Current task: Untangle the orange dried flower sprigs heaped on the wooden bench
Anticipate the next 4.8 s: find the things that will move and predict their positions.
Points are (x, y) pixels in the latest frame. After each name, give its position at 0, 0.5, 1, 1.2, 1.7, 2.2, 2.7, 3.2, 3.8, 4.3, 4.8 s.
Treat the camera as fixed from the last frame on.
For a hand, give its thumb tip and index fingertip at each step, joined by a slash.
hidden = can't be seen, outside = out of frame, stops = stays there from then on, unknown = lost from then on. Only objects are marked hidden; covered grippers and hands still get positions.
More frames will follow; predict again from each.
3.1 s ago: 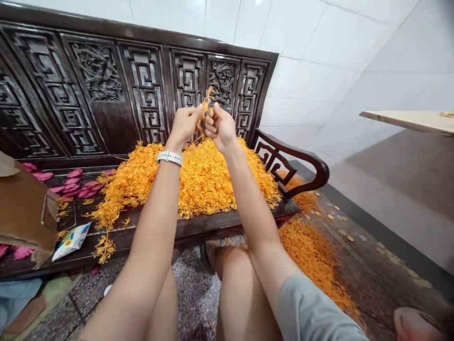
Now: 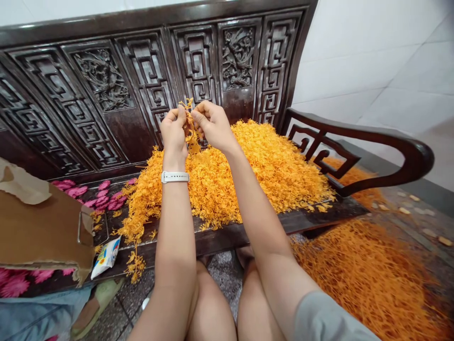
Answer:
orange dried flower sprig: (190, 121) (182, 128) (182, 120) (185, 118) (199, 106) (223, 101) (218, 102) (215, 106) (205, 114) (206, 121) (196, 127)
left hand: (177, 97)/(184, 114) (167, 115)/(167, 117) (162, 103)/(176, 105) (162, 99)/(174, 103) (182, 100)/(187, 101) (213, 120)/(205, 114) (210, 110)/(205, 112) (204, 100)/(202, 112) (195, 95)/(201, 116) (196, 105)/(195, 122) (183, 115)/(186, 122)
right hand: (185, 103)/(195, 117) (222, 69)/(212, 83) (227, 87)/(219, 100) (197, 106)/(207, 116) (210, 94)/(212, 112) (229, 84)/(224, 105) (233, 80)/(220, 103) (226, 83)/(216, 103) (219, 94)/(216, 113) (205, 103)/(214, 117) (201, 128)/(212, 124)

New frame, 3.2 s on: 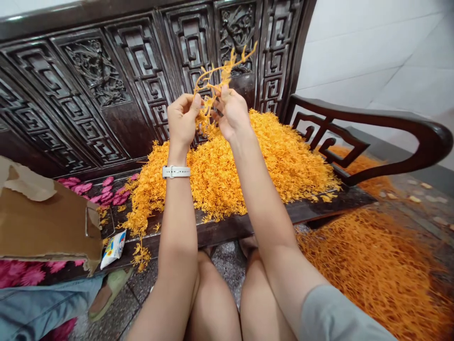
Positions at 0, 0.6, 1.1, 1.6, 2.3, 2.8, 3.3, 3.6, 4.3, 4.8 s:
orange dried flower sprig: (211, 95) (201, 104) (203, 112) (192, 119) (202, 119) (163, 126) (231, 133) (252, 128) (235, 158) (221, 164)
left hand: (199, 88)/(198, 102) (189, 84)/(197, 106) (191, 95)/(191, 113) (179, 107)/(182, 114) (196, 113)/(203, 121) (186, 101)/(190, 94) (241, 116)/(250, 125) (243, 122)/(258, 136) (235, 148)/(245, 147) (210, 147)/(220, 149)
right hand: (222, 68)/(212, 92) (215, 82)/(213, 103) (201, 92)/(211, 107) (198, 120)/(208, 115) (211, 108)/(214, 108) (192, 112)/(197, 116) (243, 118)/(241, 143) (266, 119)/(263, 139) (233, 147)/(236, 158) (222, 143)/(229, 159)

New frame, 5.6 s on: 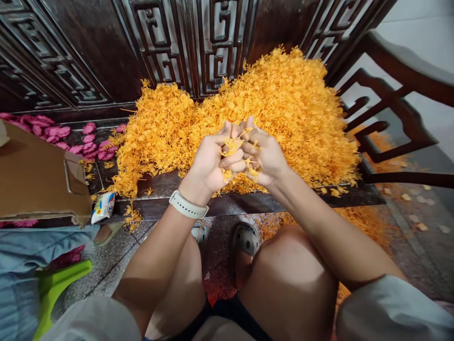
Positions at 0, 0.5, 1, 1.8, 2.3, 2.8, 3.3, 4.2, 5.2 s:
orange dried flower sprig: (233, 150) (224, 155) (209, 132) (197, 126) (207, 131) (175, 109) (215, 123) (244, 151) (220, 55)
left hand: (236, 126)/(232, 136) (229, 120)/(223, 139) (196, 98)/(208, 113) (192, 113)/(185, 113) (185, 97)/(191, 104) (161, 90)/(168, 94) (202, 93)/(214, 107) (259, 138)/(238, 158) (242, 122)/(238, 118)
right hand: (243, 111)/(244, 135) (250, 131)/(268, 148) (259, 124)/(262, 112) (212, 181)/(207, 196) (218, 143)/(222, 154) (184, 219)/(186, 218) (237, 125)/(233, 138) (246, 122)/(246, 146) (246, 122)/(238, 137)

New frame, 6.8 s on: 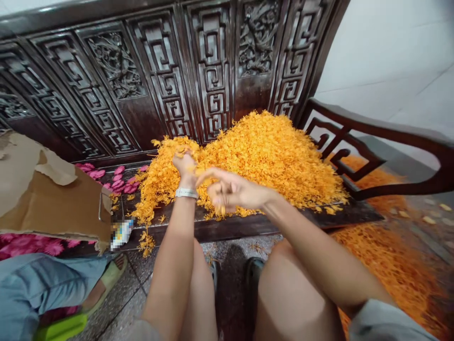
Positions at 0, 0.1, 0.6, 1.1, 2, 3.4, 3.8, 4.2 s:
orange dried flower sprig: (177, 149) (165, 151) (174, 145) hidden hidden (192, 144) (172, 146) (179, 141)
left hand: (189, 154)/(185, 153) (179, 153)/(176, 153) (187, 135)/(189, 143) unknown
right hand: (210, 208)/(196, 192) (222, 228)/(205, 215) (224, 161)/(219, 162) (230, 148)/(228, 156) (249, 149)/(250, 132) (265, 157)/(261, 158) (237, 156)/(240, 146) (219, 166)/(222, 171)

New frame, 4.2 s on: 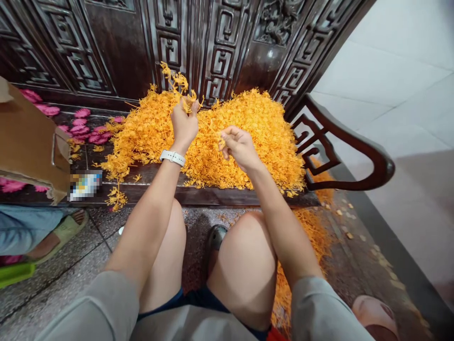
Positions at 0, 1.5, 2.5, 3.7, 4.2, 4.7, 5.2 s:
orange dried flower sprig: (179, 87) (162, 95) (173, 105) (228, 135) (229, 117) (244, 133) (232, 111)
left hand: (200, 98)/(198, 104) (183, 88)/(183, 93) (188, 97)/(183, 111) (236, 128)/(229, 132) (194, 113)/(197, 114) (224, 115)/(223, 111) (234, 113)/(233, 117)
right hand: (222, 127)/(221, 136) (225, 121)/(202, 138) (217, 228)/(210, 225) (233, 129)/(232, 133) (237, 125)/(238, 129) (256, 118)/(254, 125) (227, 134)/(232, 134)

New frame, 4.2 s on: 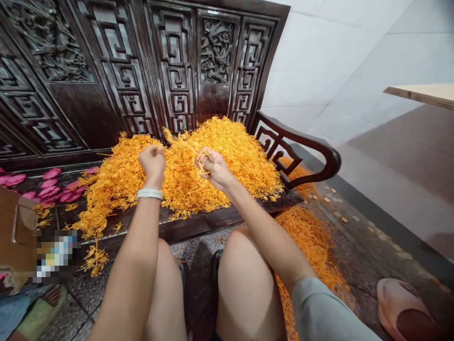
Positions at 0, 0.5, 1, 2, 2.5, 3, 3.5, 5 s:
orange dried flower sprig: (188, 150) (207, 159) (192, 143) (199, 155) (171, 145) (193, 153) (174, 147) (172, 145)
left hand: (161, 149)/(164, 150) (188, 147)/(187, 142) (194, 144)/(194, 147) (205, 151)/(196, 169) (177, 140)/(172, 151) (194, 146)/(191, 159) (180, 146)/(179, 155) (178, 151)/(178, 156)
right hand: (195, 156)/(200, 157) (212, 145)/(213, 150) (192, 163)/(198, 162) (201, 153)/(207, 159) (188, 175)/(190, 179) (189, 160)/(197, 164) (183, 167)/(192, 176) (194, 168)/(194, 164)

